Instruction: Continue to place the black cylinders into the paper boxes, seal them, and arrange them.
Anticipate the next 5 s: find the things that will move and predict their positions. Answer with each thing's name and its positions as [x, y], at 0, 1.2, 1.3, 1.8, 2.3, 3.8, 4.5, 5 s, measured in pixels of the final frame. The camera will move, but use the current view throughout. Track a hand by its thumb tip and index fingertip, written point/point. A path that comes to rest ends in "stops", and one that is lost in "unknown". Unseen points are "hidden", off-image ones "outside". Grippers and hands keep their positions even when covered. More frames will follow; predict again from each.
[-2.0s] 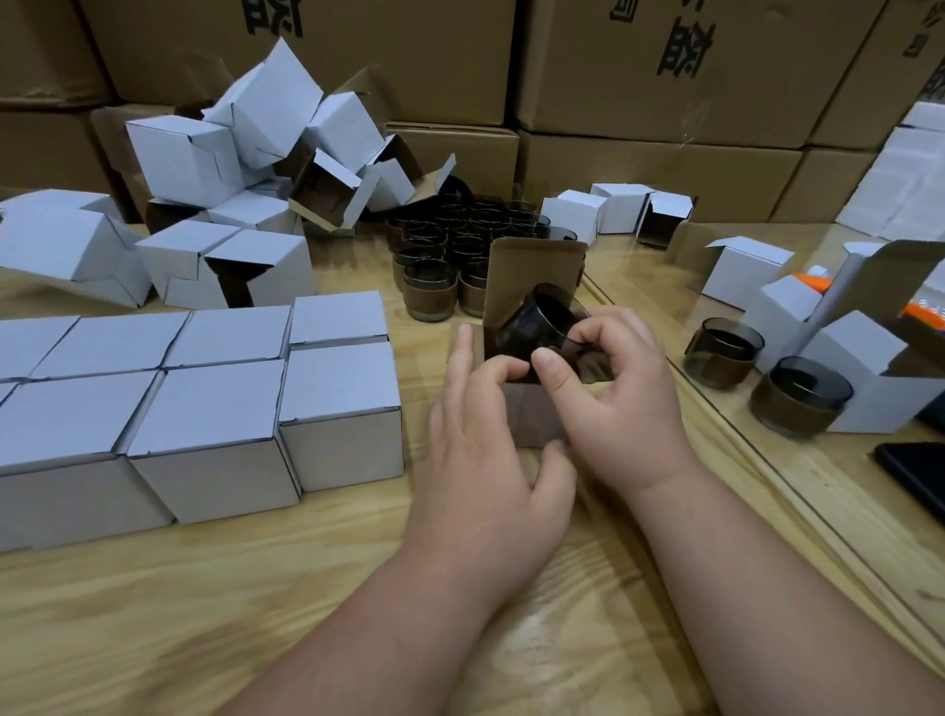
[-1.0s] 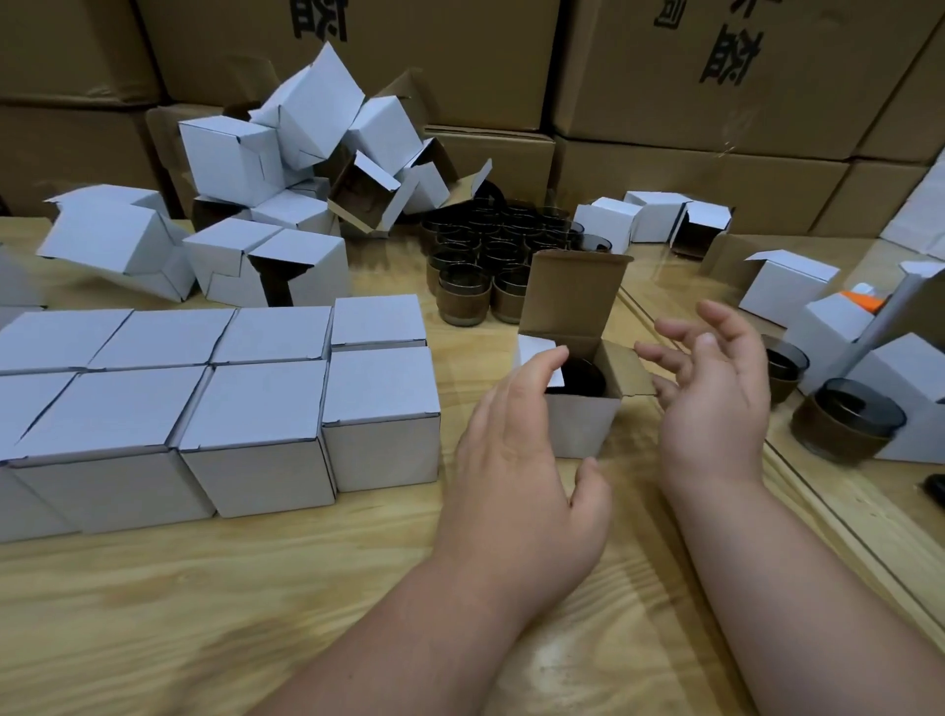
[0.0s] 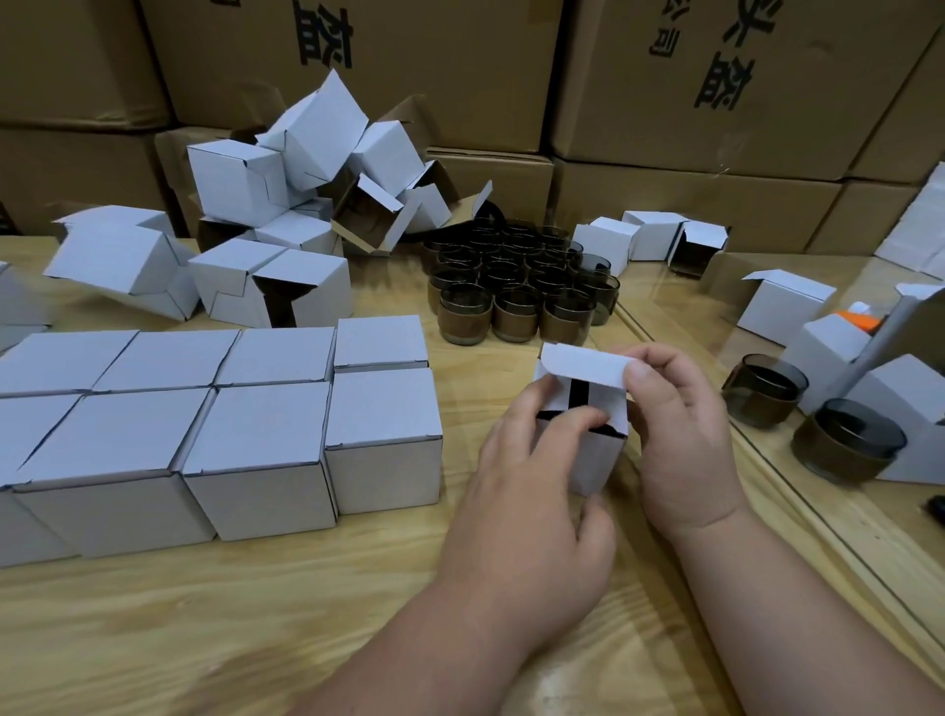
white paper box: [582, 413] [579, 418] [574, 417] [576, 495] hidden hidden outside outside
left hand: [603, 500]/[615, 414] [580, 494]/[589, 407] [580, 498]/[595, 428] [638, 572]/[569, 453] unknown
right hand: [623, 368]/[609, 364] [610, 409]/[616, 397] [604, 422]/[611, 408] [665, 408]/[638, 441] unknown

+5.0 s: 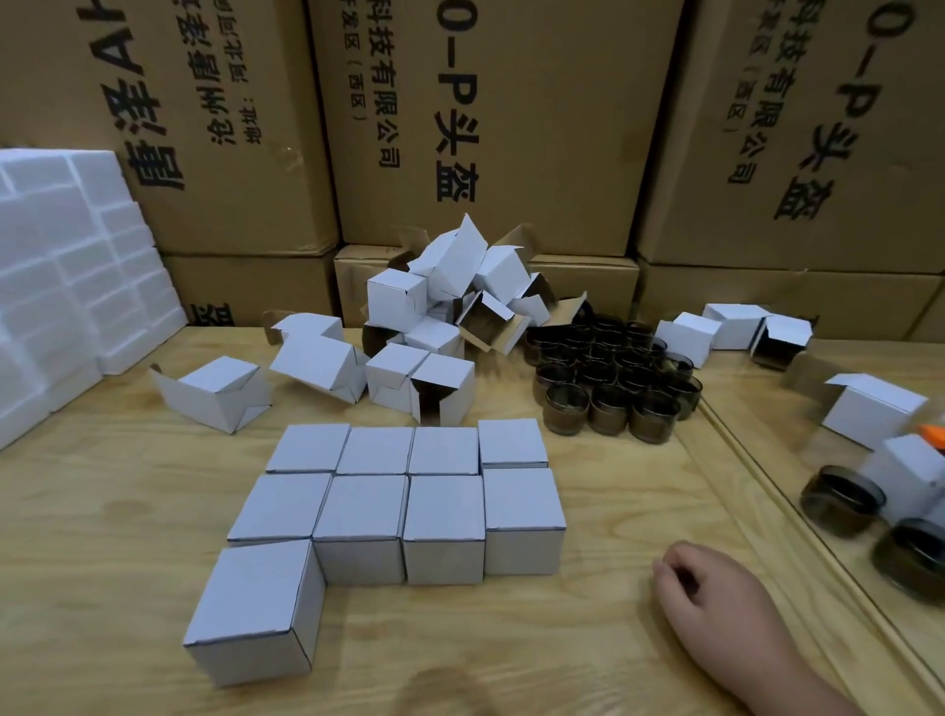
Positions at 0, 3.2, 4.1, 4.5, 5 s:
white paper box: [216, 393] [646, 643] [640, 580] [622, 567] [619, 563]
dark glass cup: [653, 416] [715, 495] [790, 588] [715, 583] [703, 582]

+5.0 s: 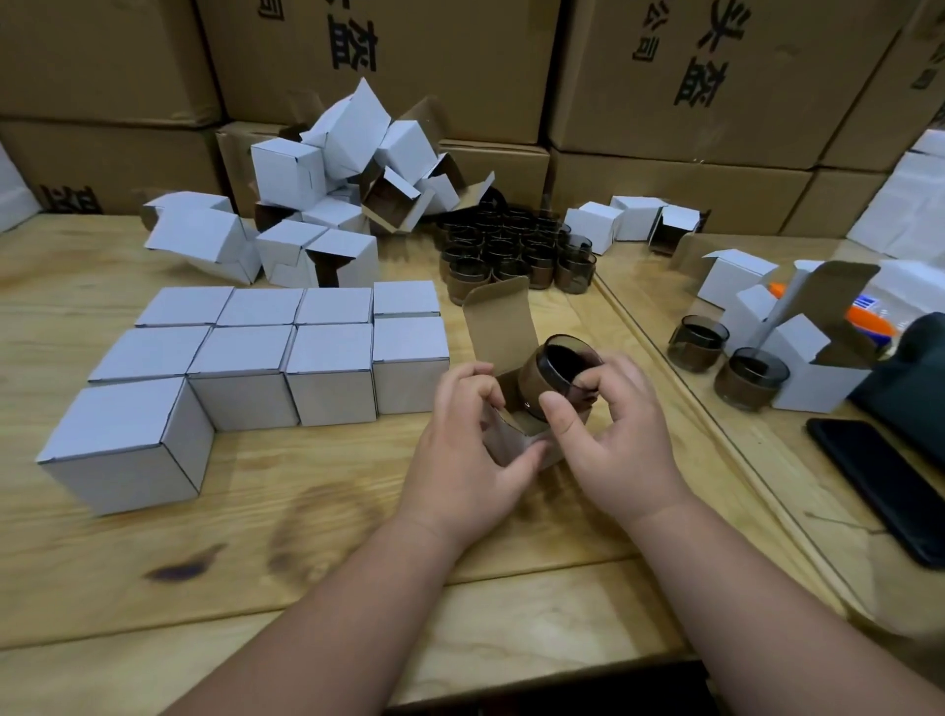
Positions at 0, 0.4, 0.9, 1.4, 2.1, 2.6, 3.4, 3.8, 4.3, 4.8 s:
white paper box: [514, 413] [511, 406] [540, 411] [541, 425] [534, 420] [529, 421] [506, 504] [404, 460] [247, 445] [247, 442]
dark glass cup: [558, 378] [534, 389] [552, 396] hidden hidden hidden hidden hidden hidden hidden
left hand: [546, 449]/[502, 412] [538, 432]/[502, 401] [541, 442]/[528, 388] [533, 430]/[538, 374] [511, 405]/[520, 376] [505, 407]/[516, 382] [556, 587]/[533, 475] [418, 519]/[389, 462] [243, 463]/[211, 440] [206, 469]/[190, 436]
right hand: [550, 396]/[566, 397] [531, 401]/[539, 416] [631, 365]/[608, 339] [575, 392]/[571, 368] [558, 419]/[561, 392] [547, 418]/[559, 397] [527, 439]/[518, 444] [533, 415]/[508, 444] [535, 409]/[508, 448] [533, 407]/[507, 449]

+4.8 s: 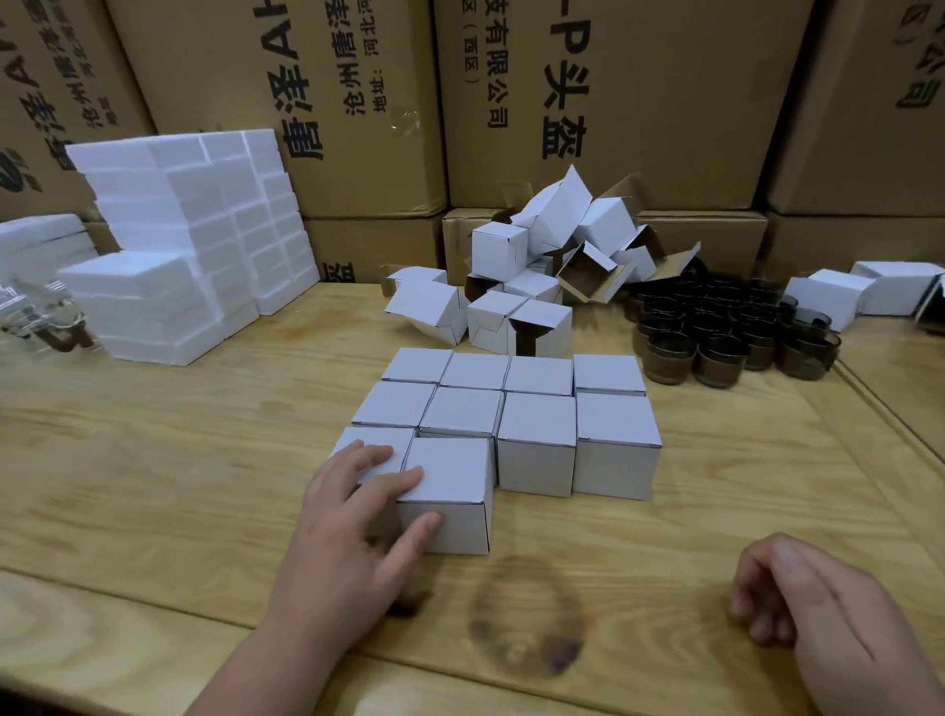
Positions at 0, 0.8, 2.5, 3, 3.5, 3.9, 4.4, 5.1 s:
white paper box: [492, 319] [492, 319] [501, 326] [503, 313] [505, 299] [497, 278] [575, 264] [789, 481]
dark glass cup: [719, 360] [719, 360] [722, 360] [721, 359] [728, 360] [738, 379] [772, 417] [897, 463]
left hand: [431, 521]/[417, 484] [404, 496]/[408, 476] [513, 344]/[549, 300] unknown
right hand: [791, 533]/[736, 571] [766, 532]/[734, 575] [711, 374]/[738, 350] [709, 374]/[733, 353] [715, 379]/[741, 356] [721, 397]/[747, 386] [749, 435]/[779, 422] [876, 459]/[903, 473]

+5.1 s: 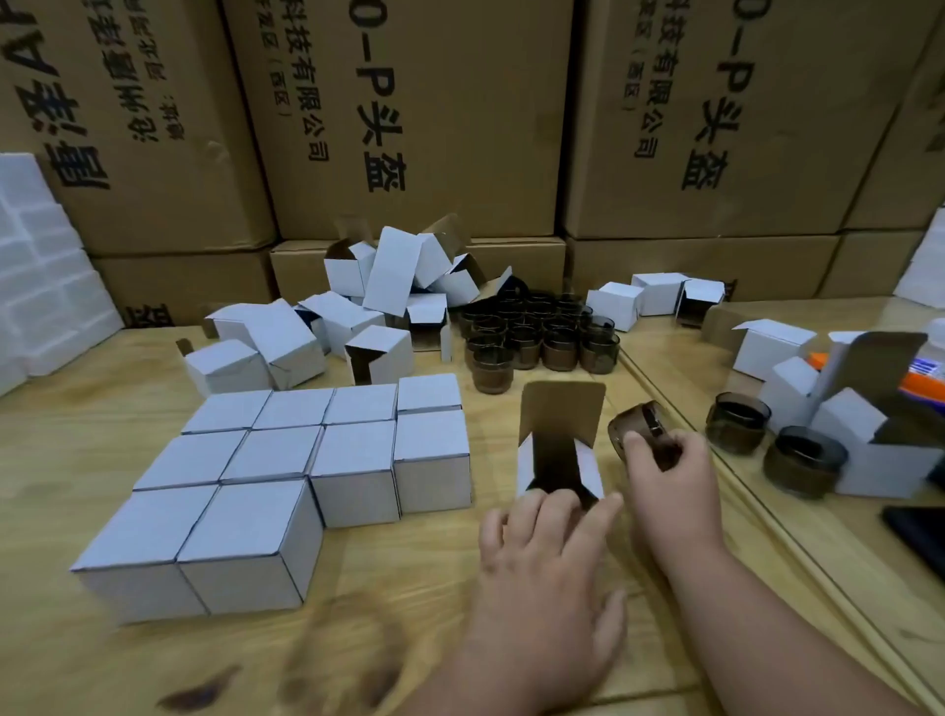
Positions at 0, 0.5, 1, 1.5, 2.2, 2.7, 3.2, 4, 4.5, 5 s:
white paper box: [558, 465] [562, 472] [549, 457] [558, 452] [556, 477] [561, 484] [568, 492] [554, 505] [561, 501] [548, 499]
dark glass cup: [641, 434] [651, 435] [619, 442] [577, 442] [559, 451] [554, 478] hidden hidden hidden hidden
left hand: [626, 608]/[608, 503] [595, 579]/[578, 478] [602, 576]/[608, 499] [587, 574]/[571, 489] [563, 544]/[537, 459] [554, 533]/[510, 438] [592, 530]/[544, 458] [541, 507]/[543, 468] [537, 506]/[526, 463] [515, 498]/[513, 464]
right hand: [631, 433]/[649, 441] [642, 437]/[665, 430] [601, 477]/[641, 447] [565, 475]/[585, 455] [560, 474]/[571, 474] [626, 453]/[605, 425] [568, 467]/[579, 431] [536, 515]/[543, 477] [551, 501]/[554, 485] [539, 511]/[541, 515]

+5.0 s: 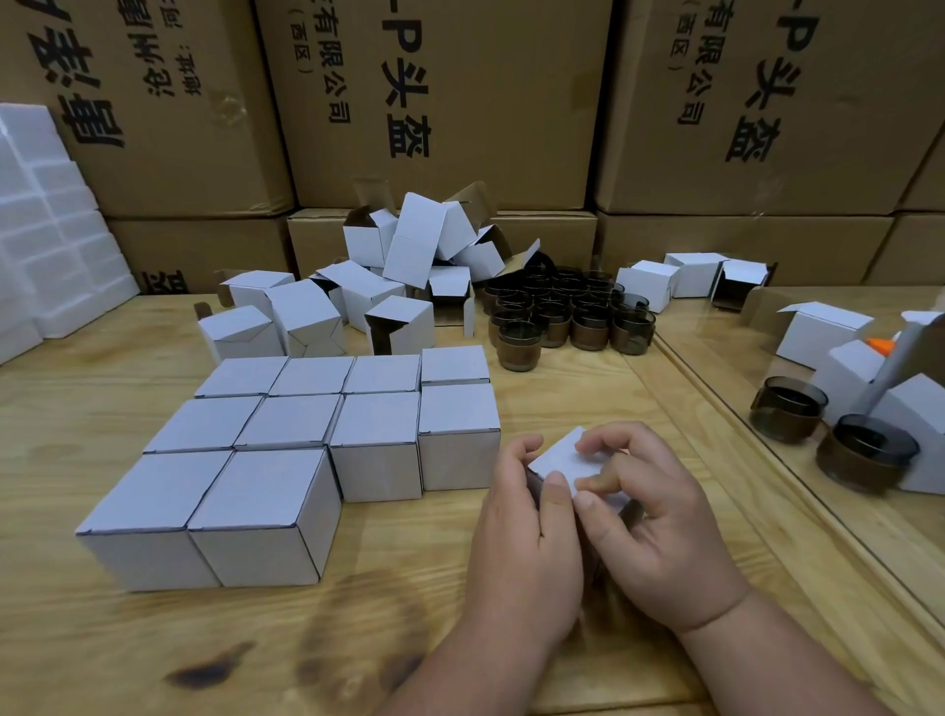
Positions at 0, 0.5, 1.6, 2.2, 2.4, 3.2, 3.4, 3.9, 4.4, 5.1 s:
white paper box: [582, 480] [593, 499] [387, 509] [359, 512] stops
white paper box: [400, 325] [400, 325] [400, 325] [400, 325] [400, 325] [406, 340] [394, 337] [480, 290] [643, 450] [626, 438]
dark glass cup: [518, 345] [518, 345] [518, 345] [518, 345] [518, 345] [518, 345] [518, 345] [556, 360] [691, 402] [680, 363]
left hand: [555, 475]/[551, 439] [627, 537]/[617, 486] [387, 565]/[405, 516] [404, 393]/[404, 360] [385, 333]/[394, 323] [387, 331]/[426, 326] [407, 311]/[419, 314] [463, 243]/[446, 256] [614, 443]/[605, 462] [631, 432]/[615, 380]
right hand: [582, 490]/[581, 496] [621, 467]/[600, 464] [640, 445]/[600, 475] [552, 478]/[562, 451] [537, 442]/[550, 404] [526, 373]/[536, 324] [526, 373]/[530, 326] [537, 364]/[560, 367] [708, 385]/[675, 390] [695, 390]/[701, 376]

